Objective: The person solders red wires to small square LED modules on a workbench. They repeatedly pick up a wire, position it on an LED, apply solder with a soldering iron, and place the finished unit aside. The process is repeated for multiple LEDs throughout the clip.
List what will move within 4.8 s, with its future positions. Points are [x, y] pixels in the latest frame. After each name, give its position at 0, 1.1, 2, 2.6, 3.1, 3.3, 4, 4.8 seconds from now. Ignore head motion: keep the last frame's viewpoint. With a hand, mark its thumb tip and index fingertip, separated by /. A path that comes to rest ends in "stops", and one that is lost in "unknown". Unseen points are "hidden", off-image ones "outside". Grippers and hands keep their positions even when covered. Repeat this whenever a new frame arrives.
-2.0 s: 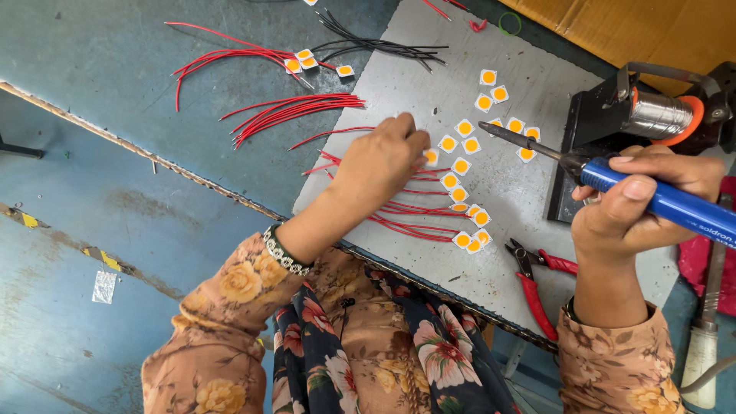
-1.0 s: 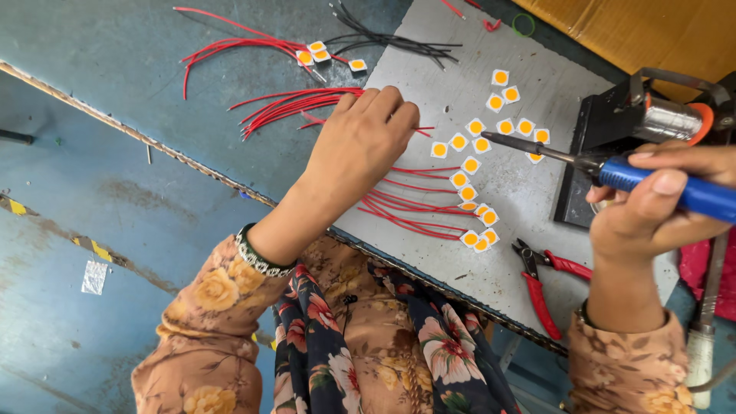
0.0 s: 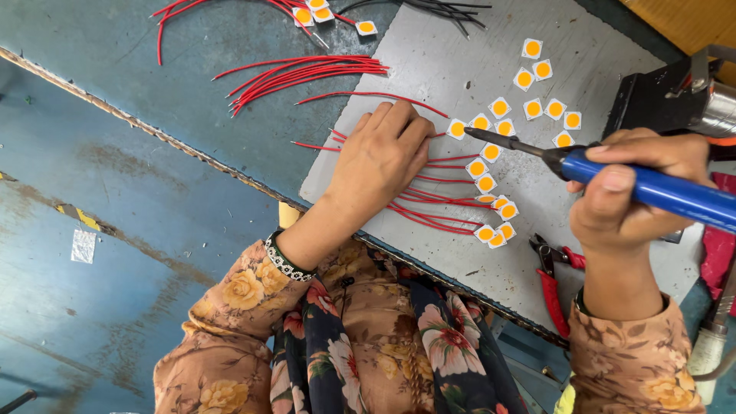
blue soldering iron: [609, 176] [573, 182] [569, 184] [547, 190] [612, 199] [648, 210] [657, 215] [672, 215]
red wire: [370, 148] [367, 146] [363, 150] [362, 150] [362, 150] [365, 150] [386, 170] [411, 175]
square LED module: [457, 129] [457, 129] [457, 129] [457, 129] [457, 129] [457, 129] [467, 159] [469, 159]
left hand: [424, 143]/[425, 133] [427, 143]/[428, 132] [430, 147]/[428, 135] [429, 145]/[427, 136] [431, 144]/[426, 135] [431, 147]/[428, 135] [434, 168]/[437, 158] [401, 94]/[403, 85]
right hand: [606, 178]/[621, 143] [543, 178]/[561, 156] [537, 178]/[559, 162] [505, 178]/[534, 163] [601, 202]/[622, 166] [662, 212]/[664, 181] [676, 216]/[666, 195] [681, 214]/[690, 184]

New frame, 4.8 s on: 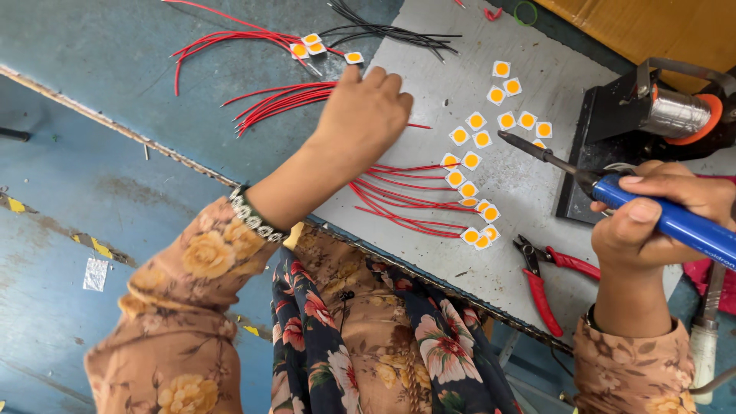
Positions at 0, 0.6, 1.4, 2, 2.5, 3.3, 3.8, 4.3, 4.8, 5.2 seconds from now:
blue soldering iron: [633, 201] [635, 180] [556, 161] [550, 163] [550, 162] [542, 163] [548, 161] [550, 160] [573, 156] [633, 184]
red wire: [366, 117] [390, 129] [376, 138] stops
left hand: [389, 114]/[390, 107] [424, 135]/[431, 123] [430, 143]/[424, 138] stops
right hand: [636, 197]/[647, 174] [657, 174]/[651, 152] [528, 150]/[552, 146] [515, 147]/[539, 147] [520, 151]/[544, 148] [508, 151]/[536, 146] [515, 150]/[541, 148] [522, 150]/[548, 143] [566, 151]/[597, 130] [667, 183]/[652, 167]

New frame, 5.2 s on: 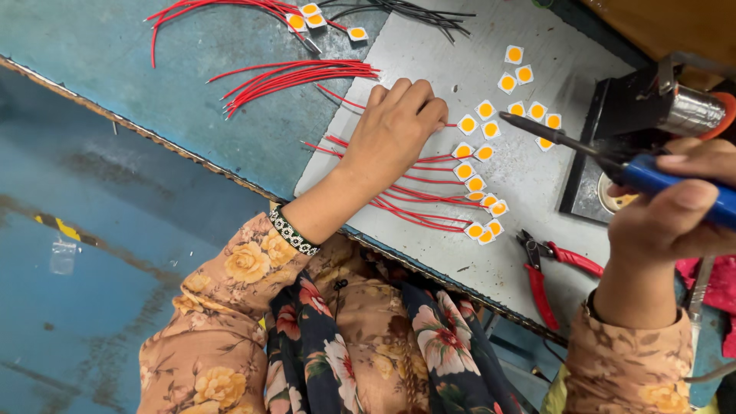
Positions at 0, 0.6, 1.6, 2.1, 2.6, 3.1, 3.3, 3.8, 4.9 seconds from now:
blue soldering iron: [655, 179] [680, 206] [732, 210] [725, 204] [686, 183] [687, 186] stops
red wire: [384, 116] [387, 143] stops
square LED module: [467, 124] [472, 156] stops
left hand: [440, 125]/[435, 120] [432, 159]/[438, 153] [526, 148]/[548, 136] [466, 113]/[479, 117] [319, 58]/[319, 33] [320, 53]/[314, 42] [320, 50]/[315, 41] [334, 55]/[329, 37] [321, 51]/[311, 47]
right hand: [698, 181]/[673, 163] [723, 215]/[696, 193] outside [730, 229]/outside [697, 225]/[655, 198] [697, 227]/[654, 196] [698, 228]/[662, 201] [696, 228]/[668, 198] [704, 225]/[705, 177]

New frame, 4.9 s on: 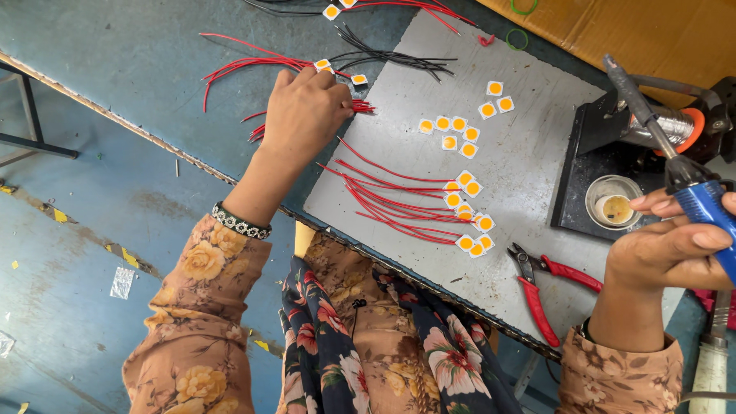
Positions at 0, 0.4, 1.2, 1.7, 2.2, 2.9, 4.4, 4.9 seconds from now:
blue soldering iron: [699, 202] [699, 201] [701, 199] [701, 197] [700, 184] [703, 187] outside outside
bunch of red-wired LED modules: [422, 207] [422, 207] [422, 207] [423, 205] [433, 198] [437, 196] outside outside
left hand: [347, 110]/[339, 108] [343, 109]/[337, 104] [393, 237]/[409, 157] [396, 204]/[396, 196] [409, 191]/[407, 184] [422, 202]/[411, 191] outside outside
right hand: [717, 236]/[717, 192] [714, 237]/[723, 191] [715, 233]/[702, 190] [717, 229]/[721, 186] [708, 208]/[725, 180] [713, 204]/[735, 182] outside outside

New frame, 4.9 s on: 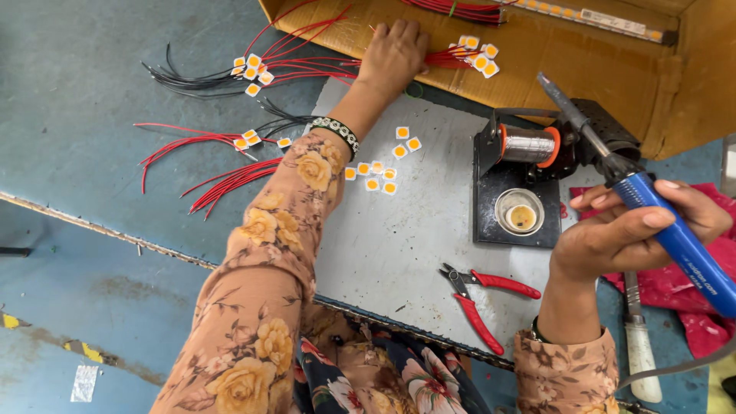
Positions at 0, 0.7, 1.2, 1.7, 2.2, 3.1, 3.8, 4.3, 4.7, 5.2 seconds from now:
blue soldering iron: [639, 195] [619, 190] [613, 199] [606, 201] [604, 200] [576, 205] [519, 257] [517, 257] [515, 271] [462, 292]
red wire: hidden hidden hidden hidden hidden [305, 223] [332, 283] [321, 279] [324, 290] [322, 299]
bunch of red-wired LED modules: [439, 58] [422, 91] [422, 91] [422, 91] [422, 91] [422, 91] [422, 91] hidden hidden hidden
square LED module: [414, 144] [414, 144] [420, 223] [383, 269] stops
left hand: [423, 62]/[419, 41] [401, 151]/[410, 133] [406, 221]/[422, 218] [403, 212]/[420, 203] [312, 226]/[321, 215] [313, 241]/[318, 229] [369, 291]/[365, 273] [358, 286]/[363, 272] [358, 291]/[359, 282] [358, 293]/[353, 288]
right hand: [668, 211]/[674, 191] [646, 210]/[635, 183] [635, 217]/[619, 193] [632, 219]/[610, 193] [624, 225]/[588, 219] [598, 226]/[566, 221] [543, 261]/[537, 234] [541, 261]/[536, 239] [540, 276]/[533, 267] [462, 294]/[469, 274]

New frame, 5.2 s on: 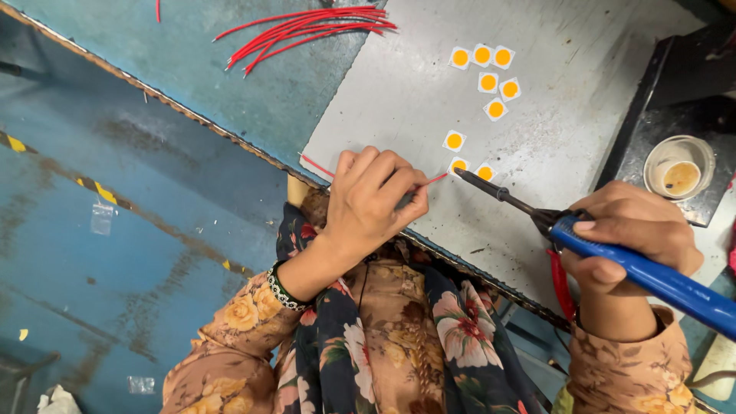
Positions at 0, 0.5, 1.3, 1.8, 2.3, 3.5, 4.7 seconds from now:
blue soldering iron: [592, 244] [574, 242] [565, 247] [549, 262] [549, 268] [555, 266] [653, 240]
red wire: [374, 184] [373, 190] [373, 192] [375, 192] [375, 194] [375, 192] [377, 205]
left hand: [421, 187]/[419, 183] [421, 189]/[417, 183] [419, 188]/[415, 185] [420, 188]/[413, 188] [421, 190]/[413, 188] [417, 188]/[408, 187] [352, 33]/[348, 26]
right hand: [604, 256]/[607, 219] [572, 245]/[579, 212] [559, 259]/[564, 216] [527, 275]/[542, 236] [522, 276]/[543, 237] [537, 272]/[556, 229] [703, 268]/[685, 227]

